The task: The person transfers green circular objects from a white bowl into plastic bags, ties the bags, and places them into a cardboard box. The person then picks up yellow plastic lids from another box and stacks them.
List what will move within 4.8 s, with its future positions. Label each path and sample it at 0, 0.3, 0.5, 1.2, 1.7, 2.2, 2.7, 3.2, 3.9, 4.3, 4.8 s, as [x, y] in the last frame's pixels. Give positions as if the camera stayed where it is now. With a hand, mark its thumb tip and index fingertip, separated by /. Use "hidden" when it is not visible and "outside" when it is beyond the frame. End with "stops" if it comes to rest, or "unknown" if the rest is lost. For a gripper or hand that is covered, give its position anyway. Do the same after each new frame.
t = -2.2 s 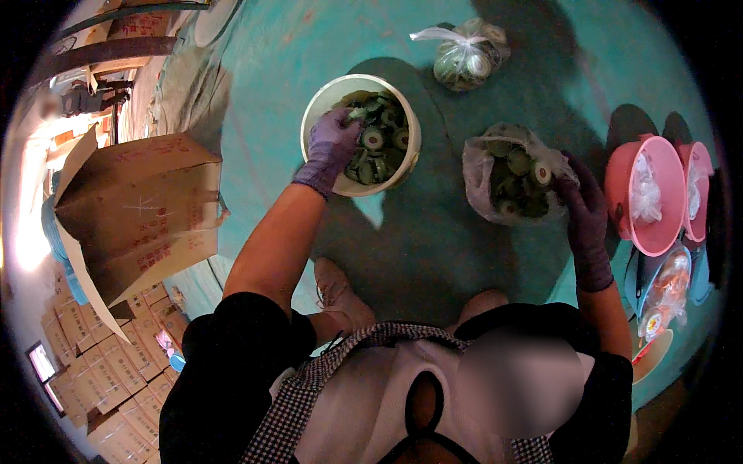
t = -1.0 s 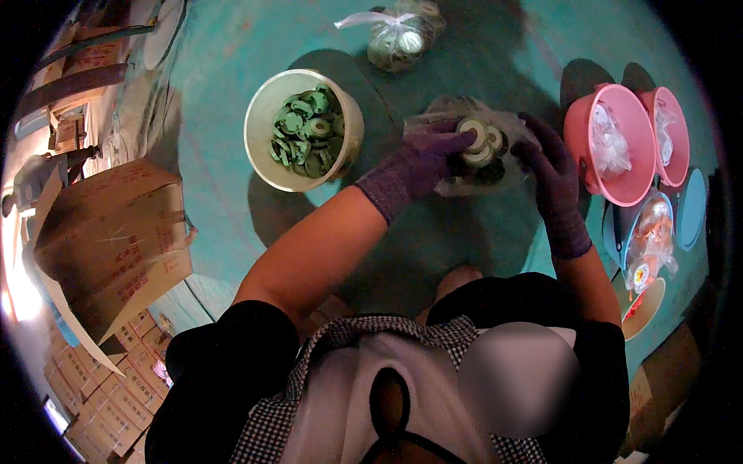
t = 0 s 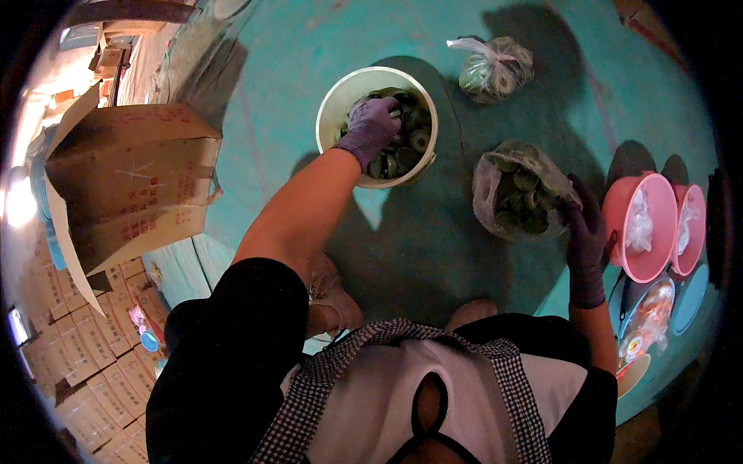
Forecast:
clear plastic bag of green discs: [522, 191] [521, 192] [523, 192] [521, 193] [523, 193] [526, 197] [530, 197] [539, 205] [528, 204] [507, 253] [375, 285]
handful of green discs: hidden hidden [406, 115] [391, 110] [370, 122] [409, 147] [541, 200] hidden hidden hidden hidden
left hand: [400, 118]/[398, 104] [407, 124]/[395, 113] [417, 127]/[400, 114] [415, 120]/[408, 102] [380, 141]/[374, 116] [417, 180]/[435, 151] [483, 199]/[495, 168] [470, 222]/[489, 205] [463, 207]/[466, 196] [495, 281]/[505, 262] [380, 269]/[378, 261]
right hand: [571, 203]/[574, 179] [567, 203]/[568, 180] [568, 204]/[570, 180] [569, 206]/[571, 182] [571, 207]/[573, 183] [578, 210]/[577, 187] [583, 214]/[585, 191] [595, 220]/[601, 191] [594, 235]/[597, 199] [519, 254]/[516, 234] [457, 130]/[457, 108]

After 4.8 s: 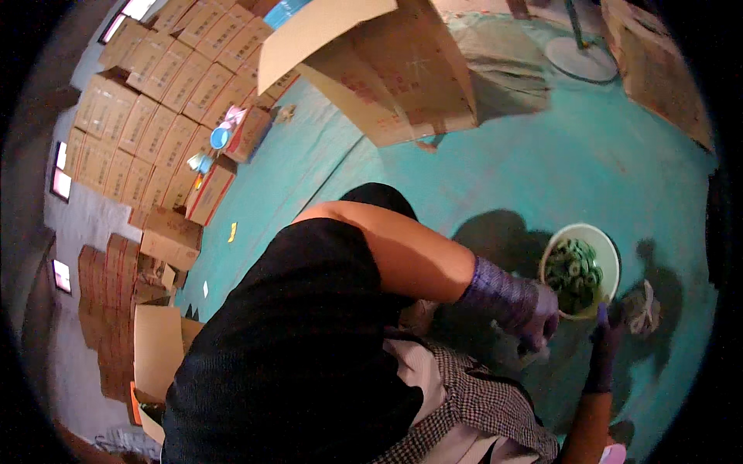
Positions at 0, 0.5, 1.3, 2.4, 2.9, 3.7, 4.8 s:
clear plastic bag of green discs: [519, 346] [498, 344] [512, 363] [531, 365] hidden hidden hidden
knotted plastic bag of green discs: [640, 310] [640, 310] [640, 310] outside hidden hidden hidden
white bucket of green discs: [579, 271] [565, 354] outside stops
left hand: [539, 342]/[534, 335] [459, 364]/[463, 364] [473, 373]/[479, 370] [505, 379]/[503, 358] unknown
right hand: [601, 312]/[611, 300] [560, 397]/[558, 393] outside unknown

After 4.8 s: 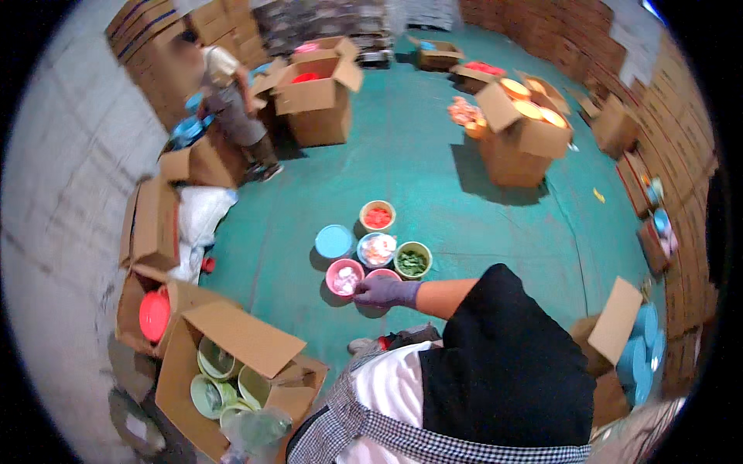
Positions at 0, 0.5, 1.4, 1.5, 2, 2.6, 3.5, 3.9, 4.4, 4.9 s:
clear plastic bag of green discs: [255, 433] [403, 263] [479, 123] [478, 120] [472, 115] [480, 111] [480, 107] [482, 106] [482, 98] [484, 77]
left hand: [228, 421]/[231, 419] [356, 251]/[361, 250] [472, 117]/[472, 122] [473, 115]/[472, 120] [466, 108]/[464, 114] [472, 99]/[468, 107] [477, 94]/[473, 99] [478, 93]/[474, 97] [477, 88]/[472, 88] [476, 72]/[473, 64]
right hand: [355, 302]/[357, 296] [525, 279]/[524, 268] [544, 117]/[544, 112] [544, 116]/[544, 111] [545, 79]/[546, 80] [525, 69]/[525, 68] [478, 104]/[466, 97] [477, 99]/[473, 100] [485, 84]/[483, 86] [485, 70]/[473, 71]

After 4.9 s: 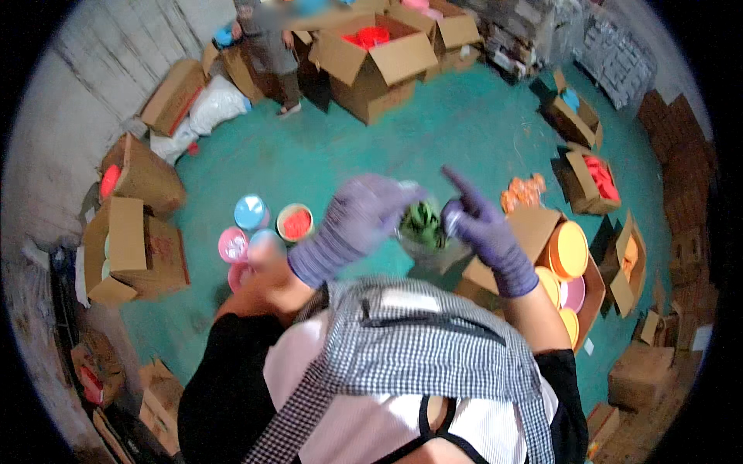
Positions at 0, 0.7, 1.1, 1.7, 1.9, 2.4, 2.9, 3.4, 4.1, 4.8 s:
clear plastic bag of green discs: [425, 229] [416, 243] [435, 264] [413, 255] [415, 274] [426, 278] [441, 278] [455, 262] [433, 264] [445, 254]
left hand: [401, 207]/[418, 187] [400, 208]/[412, 208] [434, 259]/[438, 249] [425, 203]/[437, 219] [437, 258]/[447, 253] [429, 247]/[441, 231] [433, 254]/[444, 233] [402, 249]/[400, 255] [449, 224]/[453, 219] [450, 228]/[447, 227]
right hand: [453, 216]/[442, 192] [457, 211]/[439, 200] [442, 210]/[441, 198] [441, 239]/[428, 227] [456, 247]/[438, 238] [452, 254]/[441, 231] [473, 230]/[462, 229] [500, 225]/[489, 232] [449, 238]/[439, 243] [486, 231]/[476, 230]

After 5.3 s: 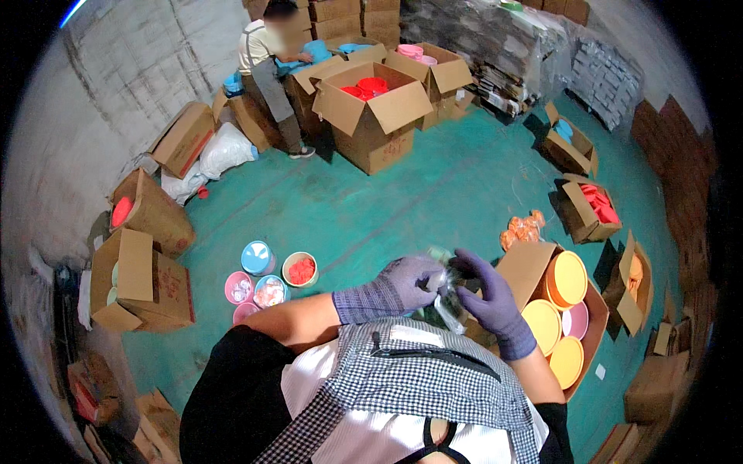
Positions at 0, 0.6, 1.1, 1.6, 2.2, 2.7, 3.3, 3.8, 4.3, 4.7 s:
clear plastic bag of green discs: [442, 298] [404, 313] [421, 310] [426, 313] [420, 310] [430, 299] [345, 311] [303, 334] [183, 320] [143, 301]
left hand: [434, 293]/[439, 282] [421, 266]/[424, 252] [427, 291]/[430, 279] [433, 290]/[435, 279] [430, 288]/[439, 278] [412, 291]/[416, 285] [255, 336]/[259, 318] [285, 461]/[288, 459] [224, 412]/[229, 409] [220, 459]/[224, 458]
right hand: [460, 289]/[460, 260] [431, 292]/[437, 247] [441, 296]/[442, 283] [447, 299]/[447, 283] [451, 304]/[452, 284] [477, 286]/[474, 267] [399, 285]/[348, 286] [313, 302]/[292, 309] [183, 301]/[179, 307] [141, 282]/[142, 289]

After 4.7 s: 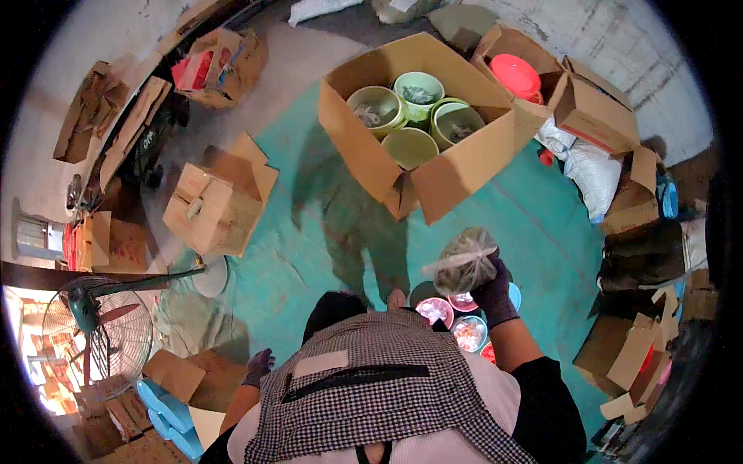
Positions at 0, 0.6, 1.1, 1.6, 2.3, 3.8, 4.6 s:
clear plastic bag of green discs: [466, 262] [407, 151] stops
cardboard box of green buckets: [416, 125] [416, 125] [413, 131] [417, 128] [369, 200] [312, 304] [340, 346]
cardboard box of blue buckets: [189, 398] [189, 398] [189, 398] [189, 398] [189, 398] [189, 398] [193, 426]
left hand: [274, 353]/[274, 348] [300, 173]/[303, 175] [374, 180]/[387, 168] [372, 174]/[373, 163] [320, 282]/[319, 275] [325, 439]/[325, 430] [224, 433]/[222, 428]
right hand: [495, 258]/[480, 248] [444, 142]/[445, 143] [410, 298]/[417, 304] [357, 378]/[354, 379] [378, 387]/[388, 384] [345, 432]/[345, 426] outside/[352, 458]

